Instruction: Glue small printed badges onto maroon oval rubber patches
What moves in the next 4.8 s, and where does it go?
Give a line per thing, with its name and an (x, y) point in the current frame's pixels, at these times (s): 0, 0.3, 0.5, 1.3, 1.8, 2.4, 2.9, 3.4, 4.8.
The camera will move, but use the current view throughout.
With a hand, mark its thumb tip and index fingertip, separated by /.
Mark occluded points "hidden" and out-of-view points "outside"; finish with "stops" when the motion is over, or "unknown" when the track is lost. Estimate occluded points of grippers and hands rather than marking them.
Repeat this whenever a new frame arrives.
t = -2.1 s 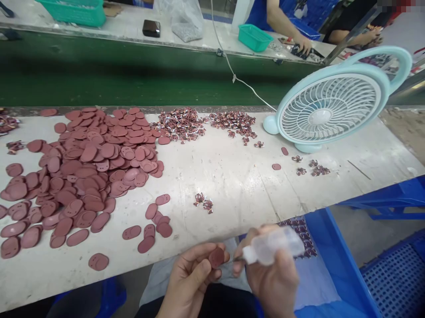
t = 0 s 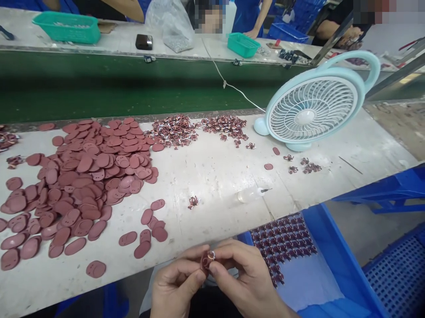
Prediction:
maroon oval rubber patch: (206, 263) (206, 260) (212, 260) (221, 251) (205, 258) (179, 270) (200, 290) (193, 265) (200, 259)
small printed badge: (210, 258) (211, 255) (218, 254) (245, 252) (214, 229) (209, 252) (202, 282) (201, 279) (204, 254)
left hand: (205, 268)/(201, 274) (205, 263)/(201, 269) (205, 268)/(201, 266) (198, 265)/(210, 257) (221, 273)/(230, 268) (171, 288)/(176, 259) (165, 277)/(165, 250) (179, 271)/(188, 244) (201, 268)/(197, 271)
right hand: (210, 265)/(205, 262) (210, 264)/(207, 260) (220, 260)/(216, 257) (245, 248)/(241, 248) (216, 232)/(209, 232) (198, 203)/(197, 207) (203, 278)/(202, 277) (196, 282)/(199, 280) (205, 264)/(195, 257)

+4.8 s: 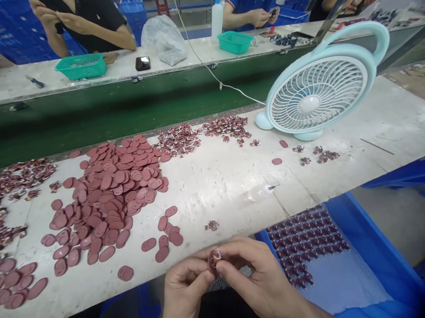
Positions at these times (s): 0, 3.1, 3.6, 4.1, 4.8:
translucent glue bottle: (258, 193) (258, 193) (269, 206) (266, 230) (261, 274)
right hand: (218, 266)/(208, 260) (300, 229)/(271, 238) (274, 195)/(257, 201) unknown

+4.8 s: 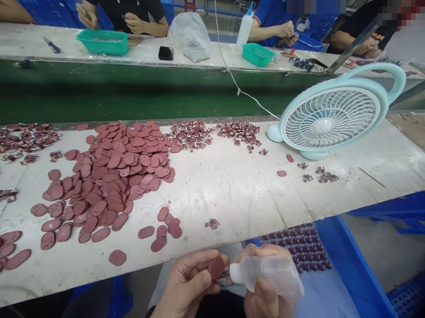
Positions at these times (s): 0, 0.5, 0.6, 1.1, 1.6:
translucent glue bottle: (267, 275) (271, 247) (257, 220) (247, 208) (247, 208)
maroon oval rubber patch: (216, 268) (214, 264) (212, 263) (189, 260) (195, 264)
small printed badge: (212, 223) (212, 223) (212, 223) (212, 223) (221, 232)
left hand: (215, 269)/(217, 253) (212, 264)/(214, 250) (210, 263)/(212, 249) (189, 256)/(192, 244) (195, 264)/(197, 249)
right hand: (262, 269)/(256, 250) (272, 227)/(254, 225) (263, 213)/(247, 215) (245, 228)/(230, 224) (222, 234)/(217, 234)

